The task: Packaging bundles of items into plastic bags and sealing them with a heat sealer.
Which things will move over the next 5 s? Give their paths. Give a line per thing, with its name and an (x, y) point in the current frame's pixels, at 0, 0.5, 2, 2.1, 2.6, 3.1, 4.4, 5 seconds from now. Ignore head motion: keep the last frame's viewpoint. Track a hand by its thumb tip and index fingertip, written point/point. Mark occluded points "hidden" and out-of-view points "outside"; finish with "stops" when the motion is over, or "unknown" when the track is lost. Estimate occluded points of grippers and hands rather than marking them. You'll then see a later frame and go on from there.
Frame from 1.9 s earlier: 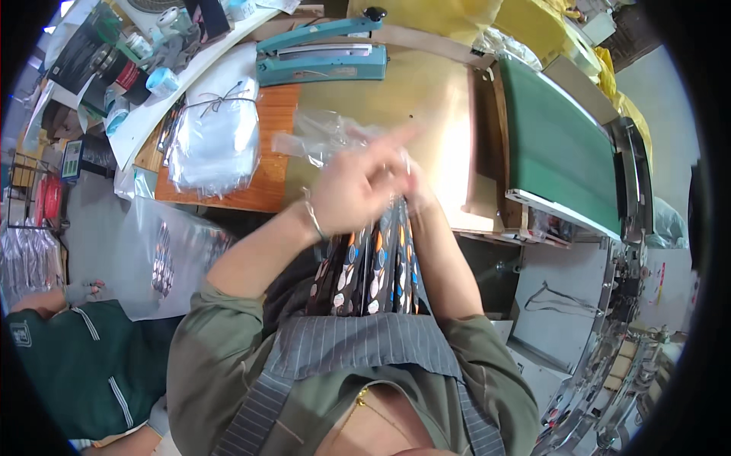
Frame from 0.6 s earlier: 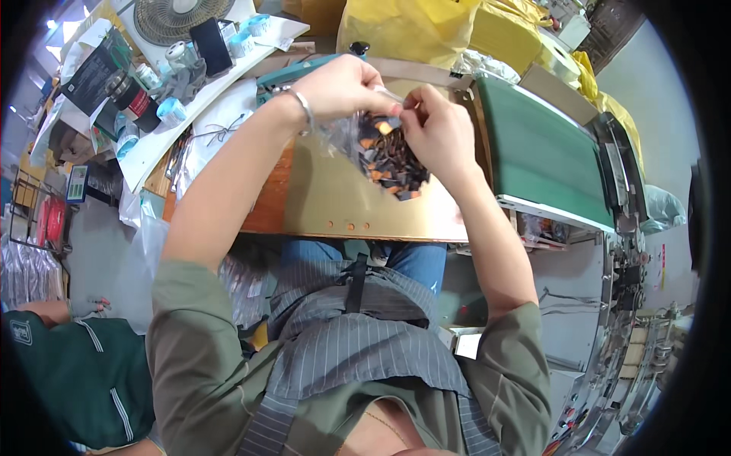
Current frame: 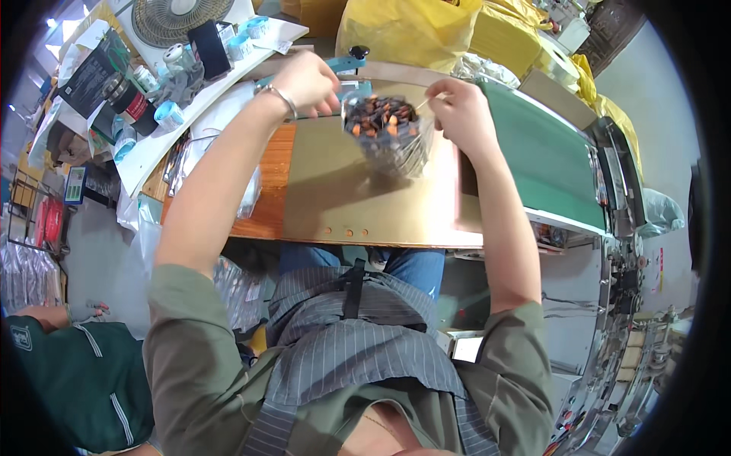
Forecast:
clear plastic bag: (391, 135) (423, 131) (346, 120) (334, 117) (335, 135) (333, 147) (299, 140) (300, 146)
bundle of patterned wrapped sticks: (388, 131) (422, 129) (348, 125) (337, 121) (336, 142) (333, 153) (300, 145) (300, 149)
teal heat sealer: (340, 78) (340, 78) (340, 78) (340, 78) (340, 78) (313, 80) (319, 88) (319, 88)
left hand: (339, 101)/(339, 109) (407, 94)/(394, 104) (342, 121)/(338, 114) (319, 100)/(325, 107) (343, 138)/(339, 127) (336, 137)/(337, 136) (300, 133)/(293, 127) (251, 129)/(260, 134)
right hand: (437, 99)/(433, 97) (468, 91)/(463, 90) (345, 94)/(351, 111) (344, 86)/(353, 105) (368, 75)/(375, 73) (373, 46)/(379, 59) (360, 186)/(381, 155) (398, 221)/(399, 209)

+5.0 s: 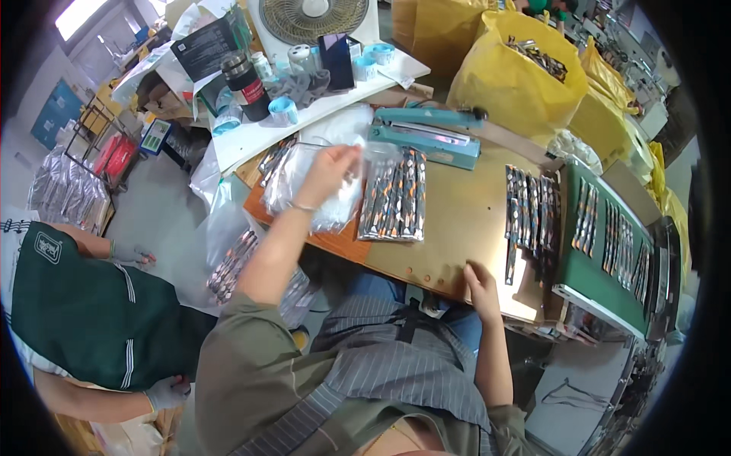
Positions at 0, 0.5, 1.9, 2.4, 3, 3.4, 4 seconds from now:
clear plastic bag: (331, 182) (406, 213) (395, 211) (405, 227) (444, 192) (439, 163) (456, 152)
bundle of patterned wrapped sticks: (530, 214) (530, 214) (530, 214) (530, 214) (487, 200) (489, 165) (500, 180)
left hand: (355, 150)/(362, 157) (381, 193)/(392, 176) (447, 219)/(431, 200) (453, 219)/(444, 218) (497, 185)/(491, 197) (488, 198)/(481, 175) (483, 220)/(486, 165)
right hand: (464, 272)/(467, 261) (429, 220)/(433, 227) (580, 444)/(578, 448) (590, 219)/(602, 219) (488, 195)/(492, 201) (489, 188)/(492, 175) (490, 197)/(519, 151)

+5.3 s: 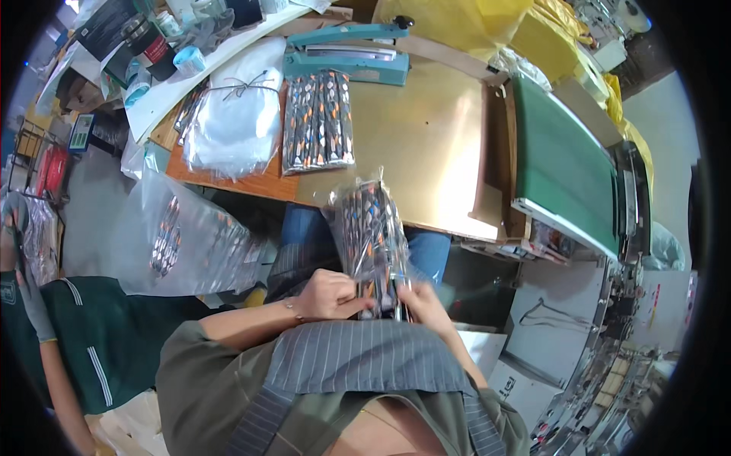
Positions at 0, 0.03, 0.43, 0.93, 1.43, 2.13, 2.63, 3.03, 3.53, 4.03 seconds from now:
clear plastic bag: (318, 121) (318, 121) (318, 121) (318, 121) (318, 121) (318, 121) (318, 121) (318, 121) (306, 140) hidden
bundle of patterned wrapped sticks: (318, 122) (318, 122) (318, 122) (318, 122) (318, 122) (318, 122) (318, 122) (318, 122) (305, 140) hidden
clear plastic bag: (368, 228) (373, 229) (378, 204) (366, 228) (445, 129) (404, 133) (349, 106) (343, 111) (345, 111) (282, 197)
bundle of patterned wrapped sticks: (371, 242) (375, 240) (378, 215) (369, 231) (454, 137) (415, 133) (348, 100) (342, 99) (347, 107) (272, 208)
teal heat sealer: (347, 55) (347, 55) (347, 55) (347, 55) (347, 55) (347, 55) (337, 40) (340, 58) (350, 47) (329, 63)
left hand: (371, 285)/(339, 287) (374, 298)/(341, 298) (366, 256)/(361, 253) (367, 298)/(370, 284) (402, 66)/(394, 69) (443, 61)/(428, 12) (357, 84)/(352, 90) (348, 91)/(332, 89) (316, 99)/(296, 102) (244, 185)/(246, 186)
right hand: (401, 272)/(387, 279) (400, 273)/(387, 284) (399, 249)/(412, 252) (394, 292)/(395, 289) (515, 114)/(518, 112) (458, 89)/(462, 98) (374, 3)/(391, 5) (397, 41)/(403, 50) (405, 35)/(412, 39) (313, 177)/(295, 176)

